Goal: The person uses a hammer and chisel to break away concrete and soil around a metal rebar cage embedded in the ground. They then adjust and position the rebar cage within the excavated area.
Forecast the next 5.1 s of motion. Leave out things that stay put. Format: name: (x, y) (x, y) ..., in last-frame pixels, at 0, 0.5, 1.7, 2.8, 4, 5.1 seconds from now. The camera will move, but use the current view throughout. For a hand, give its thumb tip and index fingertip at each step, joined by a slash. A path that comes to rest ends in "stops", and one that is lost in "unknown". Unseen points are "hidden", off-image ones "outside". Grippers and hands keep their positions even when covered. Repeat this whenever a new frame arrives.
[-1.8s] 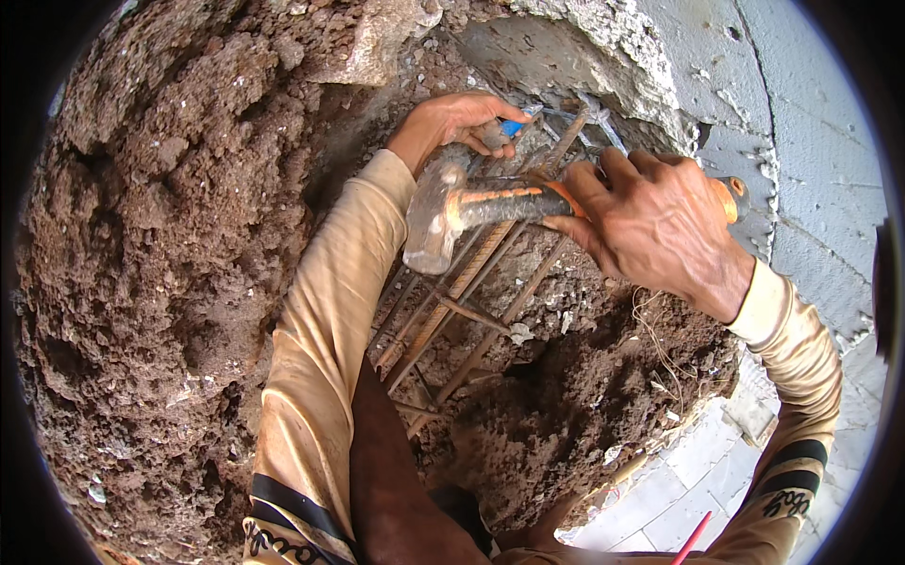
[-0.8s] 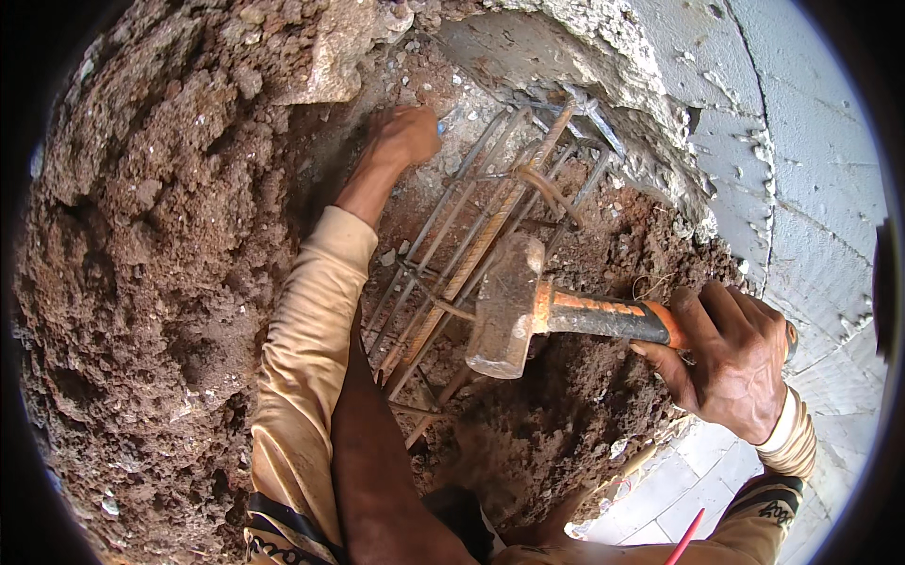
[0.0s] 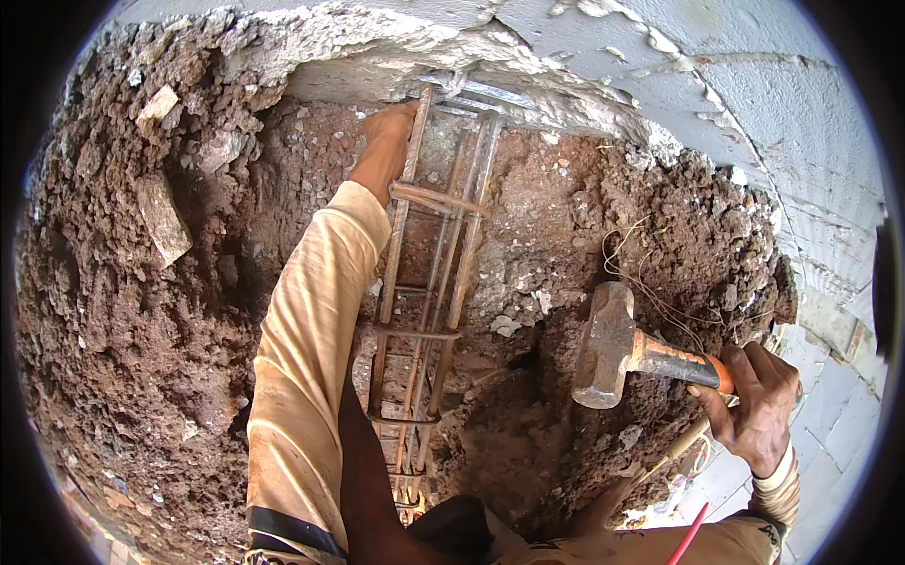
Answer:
sledge hammer with orange and black handle: (665, 362) (729, 363) hidden (709, 440) stops
long steel rebar cage: (419, 328) (419, 328) (419, 328) (419, 328) (419, 328) (402, 342)
left hand: (413, 101)/(410, 106) (367, 153)/(362, 160) (288, 560)/(282, 551) outside (166, 336)/(213, 280) (403, 120)/(414, 123)
right hand: (691, 390)/(724, 350) (764, 393)/(787, 366) (683, 430)/(683, 421) (664, 504)/(667, 499) (807, 474)/(782, 447) (478, 141)/(465, 130)

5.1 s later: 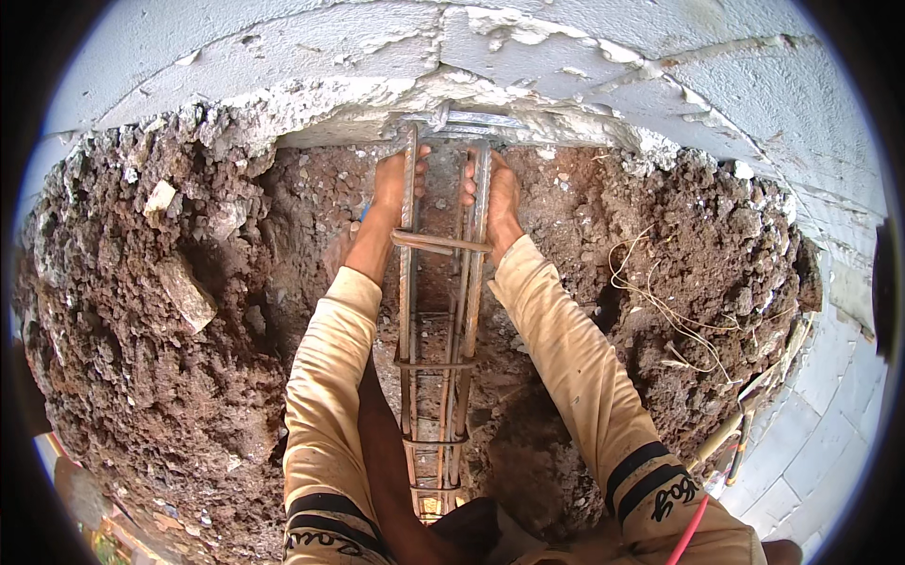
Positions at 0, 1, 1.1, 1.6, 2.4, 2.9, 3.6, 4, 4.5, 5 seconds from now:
long steel rebar cage: (436, 360) (432, 385) (431, 380) (433, 377) (427, 375) (433, 375) (427, 374) (426, 374) (434, 375) (454, 378)
left hand: (414, 147)/(425, 149) (378, 152)/(398, 150) (381, 153)/(402, 148) (386, 148)/(406, 139) (398, 147)/(402, 175) (404, 149)/(408, 178) (407, 147)/(411, 174) (409, 144)/(416, 171) (411, 149)/(416, 174) (425, 160)/(426, 182)
right hand: (490, 161)/(477, 150) (467, 151)/(457, 148) (467, 149)/(457, 144) (470, 148)/(458, 142) (469, 152)/(457, 146) (474, 151)/(461, 146) (475, 153)/(464, 155) (473, 158)/(465, 158) (478, 153)/(469, 158) (499, 158)/(490, 152)

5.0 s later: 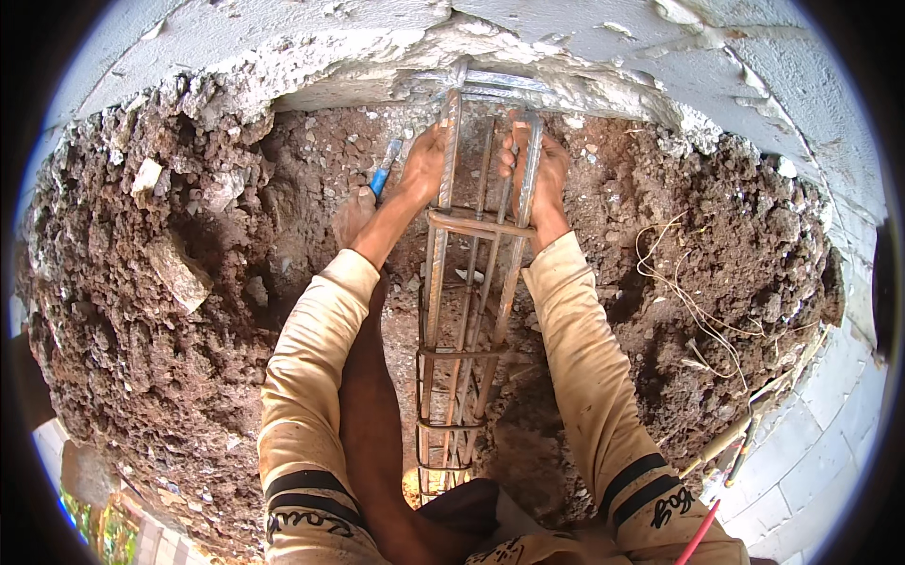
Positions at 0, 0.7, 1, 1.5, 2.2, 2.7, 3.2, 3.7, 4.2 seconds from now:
long steel rebar cage: (461, 352) (459, 335) (457, 321) (460, 340) (466, 335) (461, 341) (465, 333) (466, 320) (457, 318)
left hand: (434, 125)/(436, 147) (442, 131)/(454, 140) (432, 109)/(428, 107) (433, 108)/(469, 116) (442, 145)/(433, 150) (448, 155)/(440, 164) (453, 175)/(429, 158) (430, 170)/(426, 164) (419, 134)/(424, 139)
right hand: (514, 124)/(505, 118) (511, 136)/(511, 129) (542, 123)/(520, 125) (533, 137)/(509, 163) (557, 128)/(536, 155) (545, 127)/(526, 157) (541, 125)/(519, 152) (536, 124)/(517, 145) (542, 116)/(515, 125)

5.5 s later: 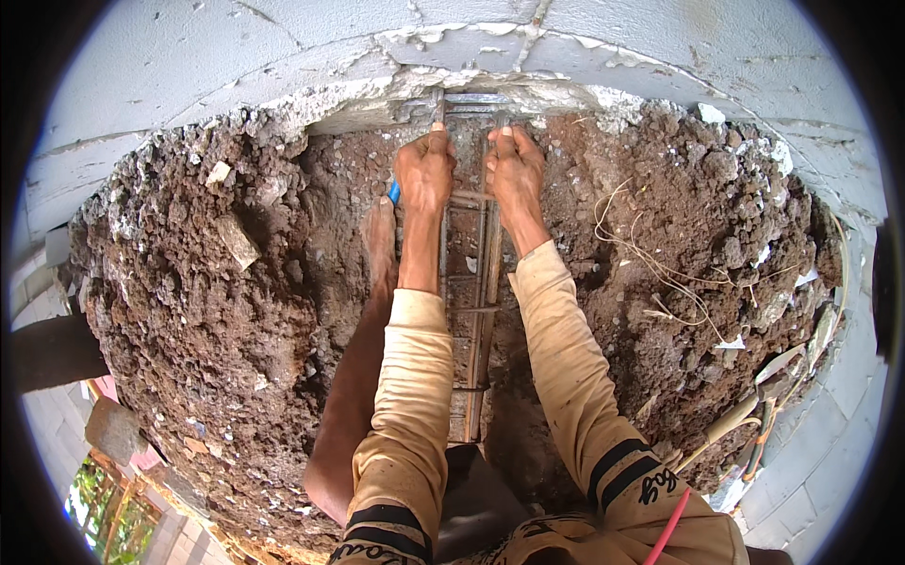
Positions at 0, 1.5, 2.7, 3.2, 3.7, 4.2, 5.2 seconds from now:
long steel rebar cage: (468, 309) (479, 290) (453, 298) (447, 303) (451, 308) (448, 297) (446, 291)
left hand: (437, 124)/(451, 153) (441, 117)/(450, 139) (428, 145)/(427, 149) (431, 170)/(431, 186) (441, 149)/(441, 166) (426, 140)/(425, 148) (425, 133)/(413, 129)
right hand: (500, 130)/(487, 140) (507, 132)/(489, 124) (498, 146)/(481, 154) (498, 145)/(479, 152) (501, 149)/(485, 164) (494, 143)/(482, 160) (487, 145)/(473, 153)

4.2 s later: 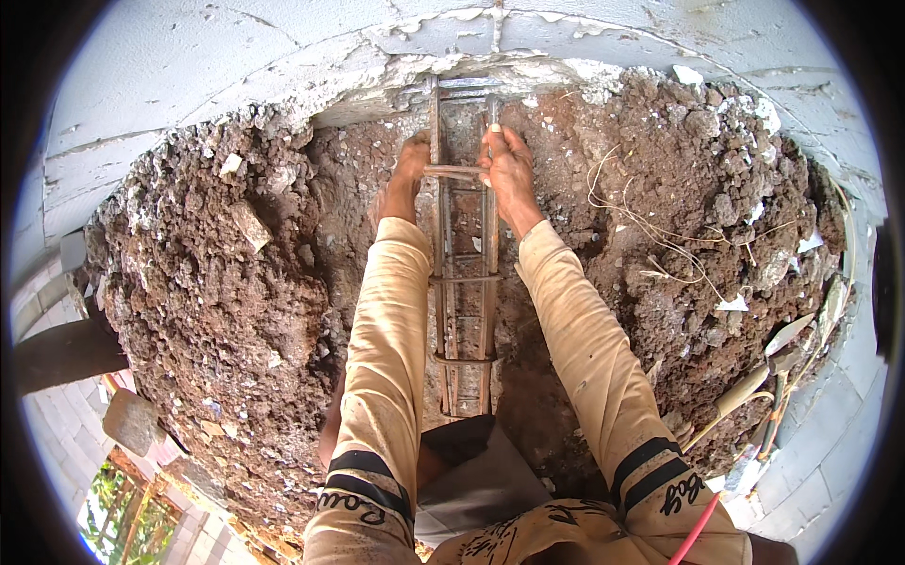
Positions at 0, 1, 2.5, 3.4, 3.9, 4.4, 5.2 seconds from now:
long steel rebar cage: (465, 278) (463, 273) (461, 544) (472, 372) (476, 343) (474, 336) (474, 336)
left hand: (438, 127)/(437, 135) (436, 120)/(425, 117) (436, 515)/(423, 496) (499, 424)/(492, 416) (482, 439)/(482, 432) (417, 530)/(396, 511) (491, 494)/(445, 488)
right hand: (499, 125)/(489, 141) (493, 127)/(481, 136) outside (775, 359)/(782, 305) (811, 296)/(808, 253) (754, 312)/(758, 270) (734, 240)/(730, 221)

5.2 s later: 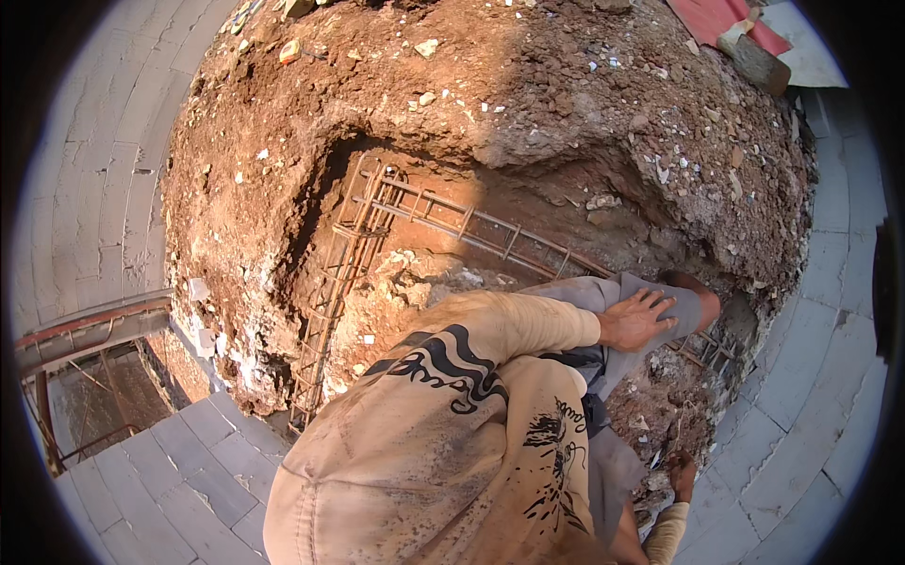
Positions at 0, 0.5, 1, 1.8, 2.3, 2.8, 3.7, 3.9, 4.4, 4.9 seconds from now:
left hand: (644, 337)/(674, 320) (651, 335)/(678, 318) (652, 333)/(679, 317) (653, 336)/(681, 319) (654, 334)/(681, 318) (650, 335)/(680, 317) (668, 334)/(699, 314) (646, 338)/(675, 318) (653, 334)/(680, 317) (659, 333)/(684, 317)
right hand: (673, 456)/(673, 455) (703, 445)/(703, 444) (706, 442)/(706, 440) (708, 444)/(709, 441) (691, 441)/(700, 435) (655, 428)/(660, 420) (698, 436)/(701, 430) (687, 439)/(688, 435) (692, 442)/(693, 438) (694, 444)/(695, 439)

